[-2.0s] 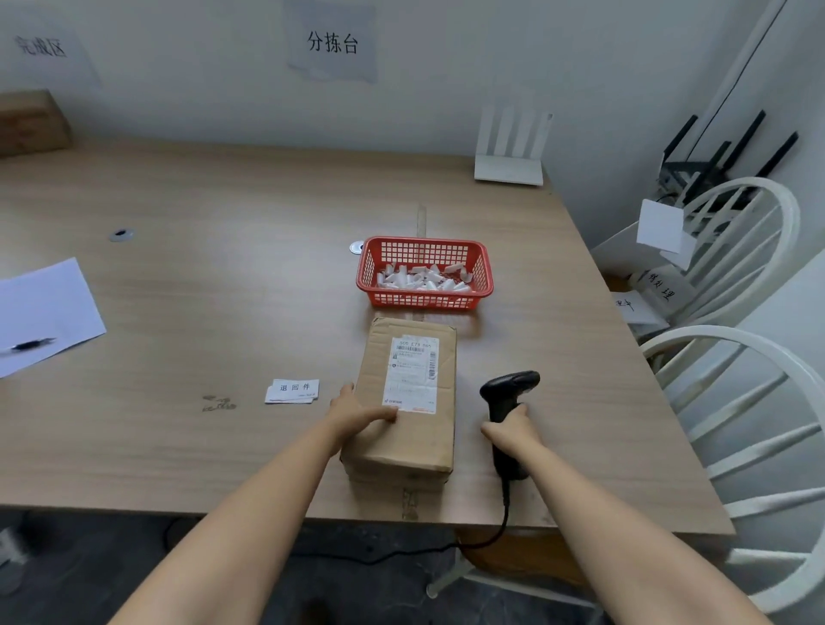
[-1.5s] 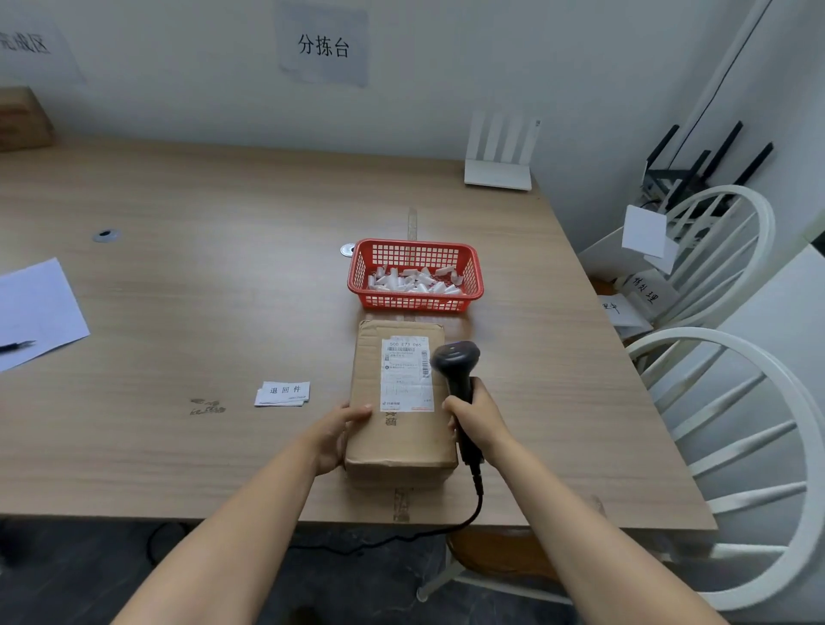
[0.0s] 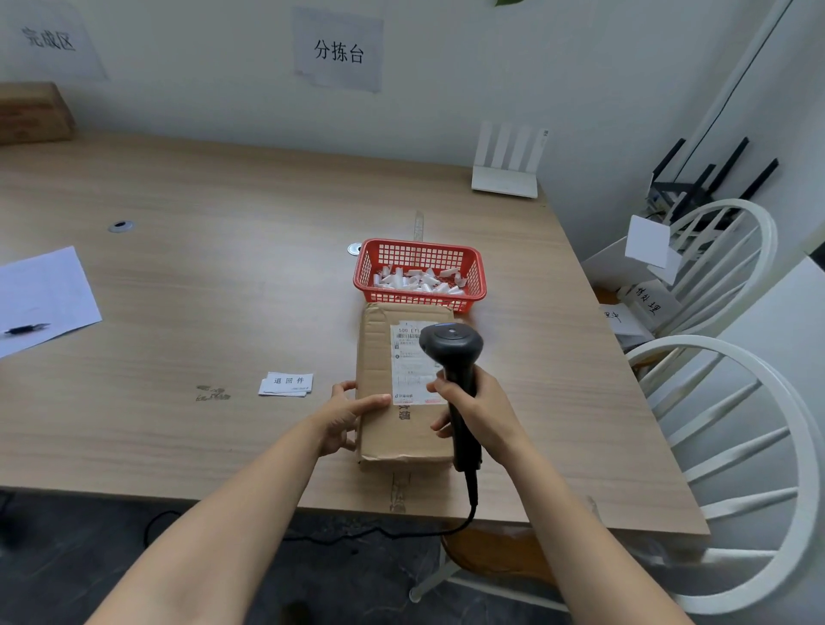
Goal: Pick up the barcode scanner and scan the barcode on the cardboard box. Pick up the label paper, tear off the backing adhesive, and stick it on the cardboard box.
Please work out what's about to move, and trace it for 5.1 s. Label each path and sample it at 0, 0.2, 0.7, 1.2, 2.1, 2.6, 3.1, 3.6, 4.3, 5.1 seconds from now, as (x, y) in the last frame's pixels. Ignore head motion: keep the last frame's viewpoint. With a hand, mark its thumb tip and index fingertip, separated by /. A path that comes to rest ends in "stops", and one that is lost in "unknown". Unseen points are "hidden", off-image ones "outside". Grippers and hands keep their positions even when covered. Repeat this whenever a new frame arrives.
black barcode scanner: (460, 390) (471, 395) (506, 419) (492, 420) stops
white return label sticker: (289, 381) (289, 381) (289, 381) (289, 381) (291, 383) (294, 374) (294, 343) (336, 282) (359, 272) (353, 284)
white return label sticker: hidden hidden hidden hidden hidden hidden hidden hidden (354, 289) (319, 367)
left hand: (394, 399)/(362, 385) (385, 394)/(361, 389) (384, 388)/(368, 359) (375, 380)/(365, 351) (276, 387)/(279, 376) (280, 371)/(284, 370) (280, 338)/(281, 345) (310, 287)/(311, 287) (335, 275)/(343, 272) (304, 330)/(306, 330)
right hand: (433, 381)/(436, 378) (444, 388)/(449, 382) (482, 417)/(508, 413) (484, 383)/(523, 375) (301, 385)/(306, 375) (304, 377)/(309, 375) (309, 342)/(306, 352) (354, 280)/(355, 291) (376, 266)/(373, 292) (373, 283)/(358, 296)

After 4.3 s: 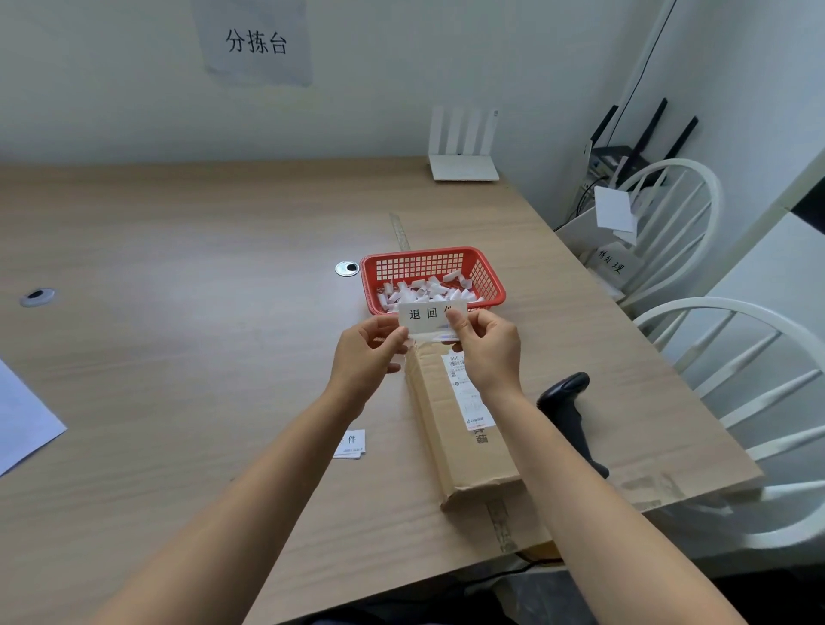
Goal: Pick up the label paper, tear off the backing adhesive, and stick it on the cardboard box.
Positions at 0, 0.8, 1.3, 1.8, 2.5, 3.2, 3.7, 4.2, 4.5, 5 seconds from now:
white return label sticker: (432, 316) (422, 329) (414, 336) (394, 353) (399, 355) (415, 350) (413, 352) (417, 353) (421, 354) (442, 350)
white return label sticker: (428, 335) (389, 424) (389, 424) (389, 424) (389, 424) (389, 424) (389, 424) (389, 424) (389, 424) hidden
white return label sticker: hidden hidden hidden (374, 365) (391, 426) stops
left hand: (403, 324)/(408, 318) (352, 385)/(348, 382) (387, 337)/(391, 336) (356, 360)/(353, 365) (371, 362)/(381, 363) (387, 357)/(395, 365) (407, 351)/(418, 357) (417, 352)/(425, 356) (419, 352)/(431, 361) (429, 341)/(439, 350)
right hand: (451, 306)/(449, 334) (444, 323)/(429, 341) (435, 326)/(419, 346) (413, 344)/(419, 352) (418, 342)/(423, 349) (424, 354)/(428, 336) (412, 359)/(405, 348) (421, 359)/(415, 346) (421, 362)/(417, 350) (442, 339)/(437, 348)

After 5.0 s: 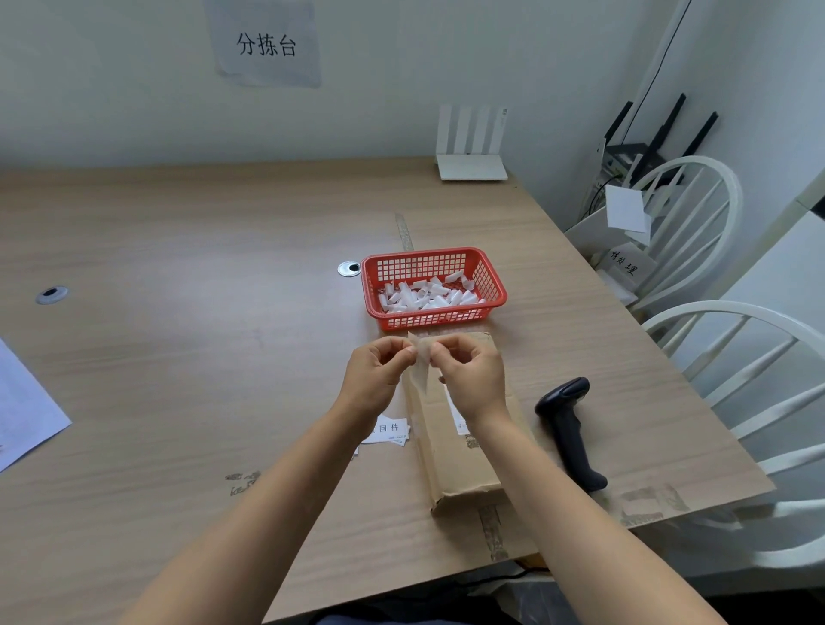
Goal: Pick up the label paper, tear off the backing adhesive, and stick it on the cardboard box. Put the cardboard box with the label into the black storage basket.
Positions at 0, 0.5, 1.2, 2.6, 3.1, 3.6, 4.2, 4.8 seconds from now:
cardboard box with shipping label: (464, 420) (464, 420) (464, 420) (464, 420) (464, 420) (466, 430) (644, 464) outside
white return label sticker: (428, 354) (551, 275) (511, 309) (456, 337) (451, 341) (459, 345) (719, 371) outside
label backing paper: (418, 361) (440, 280) (416, 287) hidden hidden hidden hidden hidden
left hand: (416, 344)/(424, 354) (428, 279)/(433, 279) (446, 288)/(447, 294) (438, 329)/(432, 329) (417, 345)/(402, 332) (463, 445)/(421, 375) (671, 528)/(635, 395) outside
right hand: (428, 342)/(423, 352) (588, 276)/(580, 276) (534, 308)/(528, 307) (466, 331)/(475, 335) (498, 342)/(502, 336) (485, 440)/(501, 398) (686, 521)/(741, 463) outside

